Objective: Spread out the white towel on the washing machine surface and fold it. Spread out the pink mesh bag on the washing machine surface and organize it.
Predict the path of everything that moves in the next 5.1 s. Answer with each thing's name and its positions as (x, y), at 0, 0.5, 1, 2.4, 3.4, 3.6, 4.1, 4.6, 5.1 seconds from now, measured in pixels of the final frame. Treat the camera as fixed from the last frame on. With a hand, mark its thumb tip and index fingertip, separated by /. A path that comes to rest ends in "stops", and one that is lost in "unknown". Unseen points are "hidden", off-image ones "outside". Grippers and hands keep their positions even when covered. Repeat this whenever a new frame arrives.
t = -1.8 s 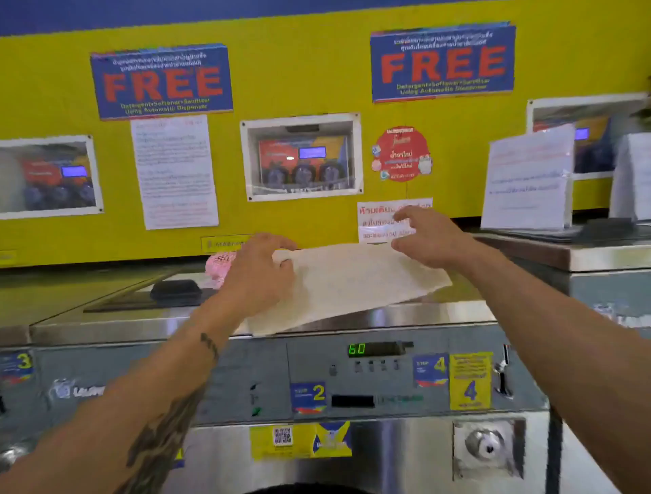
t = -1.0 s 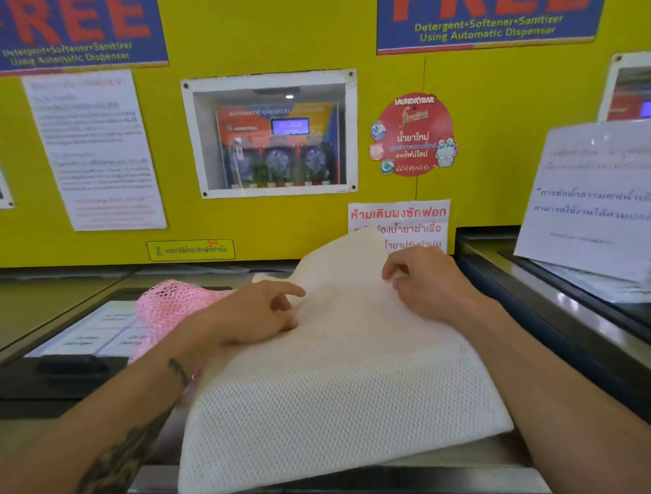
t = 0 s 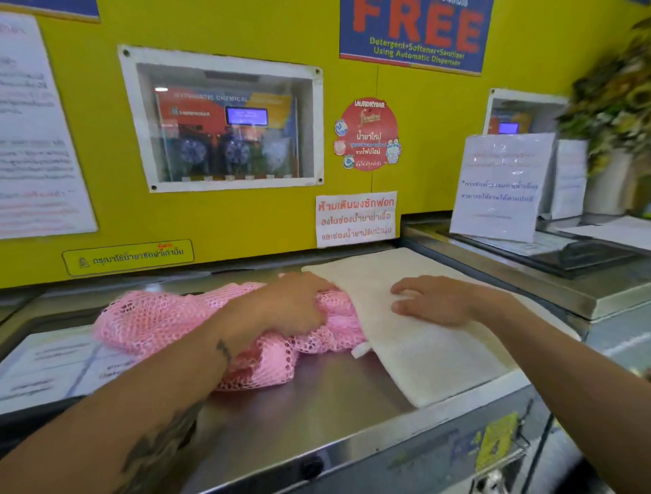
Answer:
white mesh towel: (432, 326) (388, 349) stops
pink mesh laundry bag: (188, 331) (188, 331) (188, 331) (92, 270) (98, 356) (129, 432) (145, 404) (96, 434) (84, 385)
pink mesh laundry bag: (331, 321) (264, 291) (375, 264) (357, 258) stops
left hand: (324, 320)/(337, 297) (239, 248)/(254, 243) (280, 287)/(284, 262) outside outside outside/(16, 333) (36, 304)/(57, 311) (58, 312)/(62, 282) outside
right hand: (389, 303)/(387, 291) (280, 288)/(281, 244) (424, 256)/(416, 251) (171, 224)/(151, 198) (260, 270)/(267, 268) (241, 258)/(227, 261) (206, 225)/(189, 221) (203, 325)/(198, 320) (132, 209)/(110, 196)

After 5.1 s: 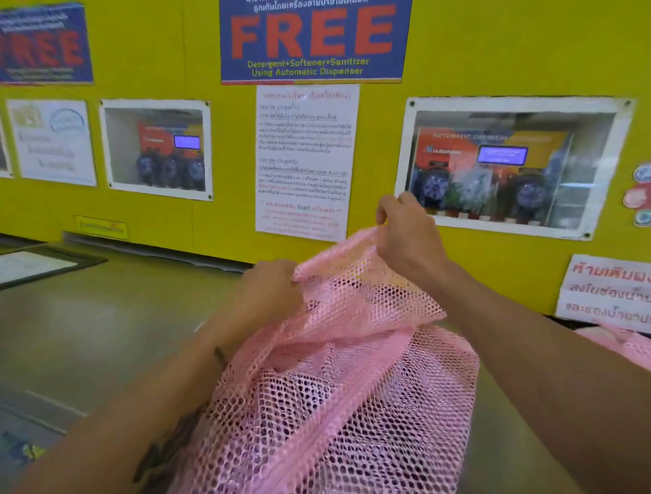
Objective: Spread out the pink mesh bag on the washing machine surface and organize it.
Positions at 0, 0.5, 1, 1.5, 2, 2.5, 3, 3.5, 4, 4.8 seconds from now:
pink mesh laundry bag: (341, 377) (292, 398) (305, 426) (353, 405) stops
pink mesh laundry bag: (620, 344) (620, 344) (620, 344) (620, 344) outside outside outside outside outside (271, 332)
left hand: (287, 284)/(291, 282) (314, 313)/(317, 285) (331, 340)/(309, 308) (366, 349)/(343, 320) (592, 352)/(569, 327) outside (478, 307)/(446, 303) (443, 321)/(436, 324) (439, 249)/(452, 239) (39, 328)/(66, 293)
right hand: (391, 235)/(379, 222) (409, 340)/(419, 342) (410, 347)/(417, 325) (459, 347)/(452, 309) outside outside outside/(631, 296) (514, 315)/(509, 317) (476, 212)/(474, 189) (281, 217)/(288, 211)

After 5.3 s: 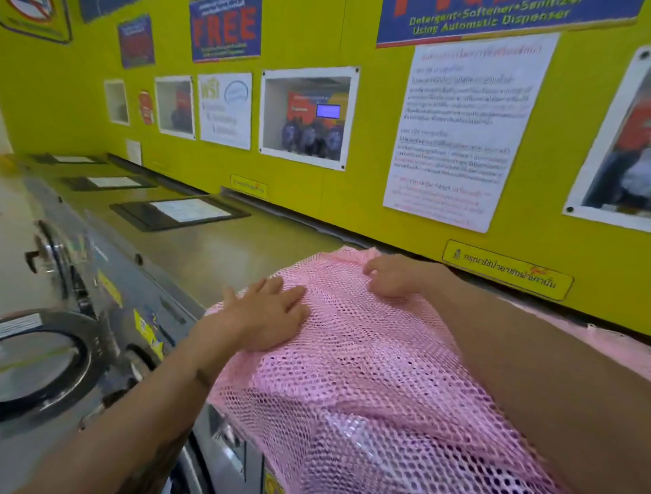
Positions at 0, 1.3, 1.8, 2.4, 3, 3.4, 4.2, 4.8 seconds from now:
pink mesh laundry bag: (336, 453) (336, 453) (336, 453) outside outside outside (324, 370) (319, 371)
pink mesh laundry bag: (376, 341) outside (596, 444) outside outside (415, 419) hidden hidden
left hand: (308, 306)/(305, 290) outside (632, 409)/(620, 352) outside outside (639, 492)/outside (307, 291)/(318, 278) (376, 277)/(393, 272)
right hand: (371, 283)/(368, 278) outside outside outside outside (624, 284)/(594, 247) (365, 279)/(364, 266) (454, 278)/(453, 266)

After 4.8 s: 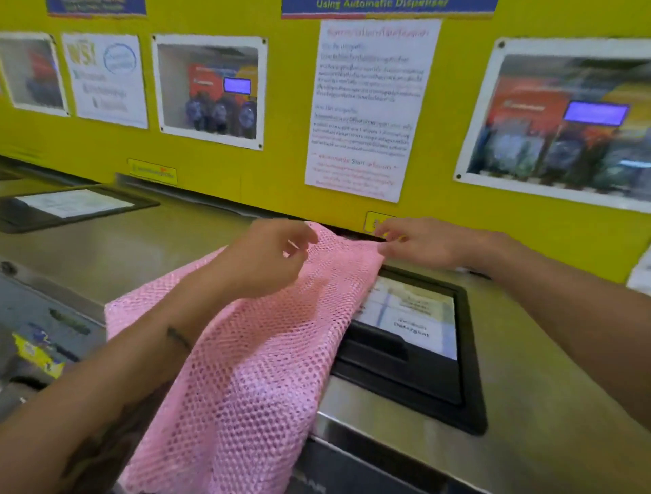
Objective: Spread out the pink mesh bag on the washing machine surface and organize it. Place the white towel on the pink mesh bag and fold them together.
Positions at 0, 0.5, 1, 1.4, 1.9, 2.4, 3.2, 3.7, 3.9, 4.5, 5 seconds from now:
white mesh towel: outside outside outside (519, 363) (263, 322) (285, 298) (270, 288) (403, 228) (393, 265) (373, 299) (330, 311)
pink mesh laundry bag: (259, 351) (343, 276) (343, 276) (343, 276) (343, 276) (177, 452) (210, 387) (275, 233) (293, 246) (294, 274) (269, 274)
left hand: (305, 250)/(321, 244) outside outside (474, 257)/(485, 224) (215, 264)/(227, 228) (167, 313)/(188, 304) (171, 382)/(175, 326) (212, 151)/(236, 135) (242, 154)/(241, 127) (265, 263)/(263, 233) (238, 243)/(209, 235)
right hand: (375, 243)/(372, 233) outside outside (586, 292)/(568, 282) (312, 261)/(324, 255) (162, 474)/(189, 358) (237, 391)/(195, 336) (329, 185)/(309, 164) (361, 180)/(353, 173) (328, 241)/(328, 242) (305, 245)/(303, 223)

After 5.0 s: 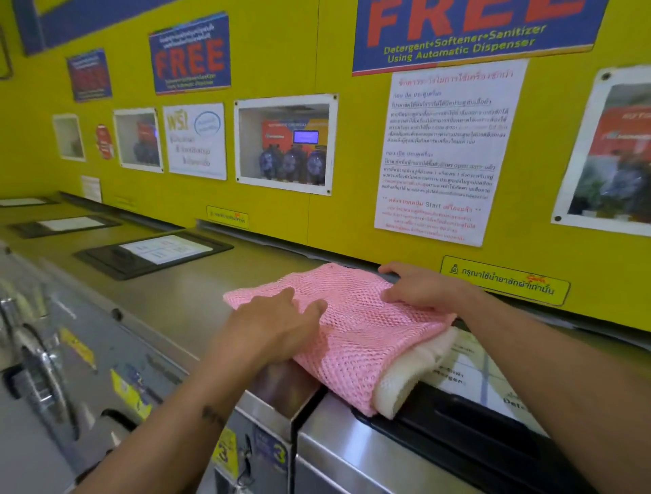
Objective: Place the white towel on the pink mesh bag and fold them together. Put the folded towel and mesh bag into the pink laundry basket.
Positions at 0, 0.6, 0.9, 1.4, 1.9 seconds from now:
white mesh towel: (412, 369) (325, 441) outside hidden hidden
pink mesh laundry bag: (346, 326) (308, 369) outside hidden hidden
left hand: (324, 299)/(290, 286) (249, 344)/(264, 282) outside/(153, 414) unknown
right hand: (383, 296)/(378, 270) (363, 336)/(337, 280) outside/(304, 396) unknown

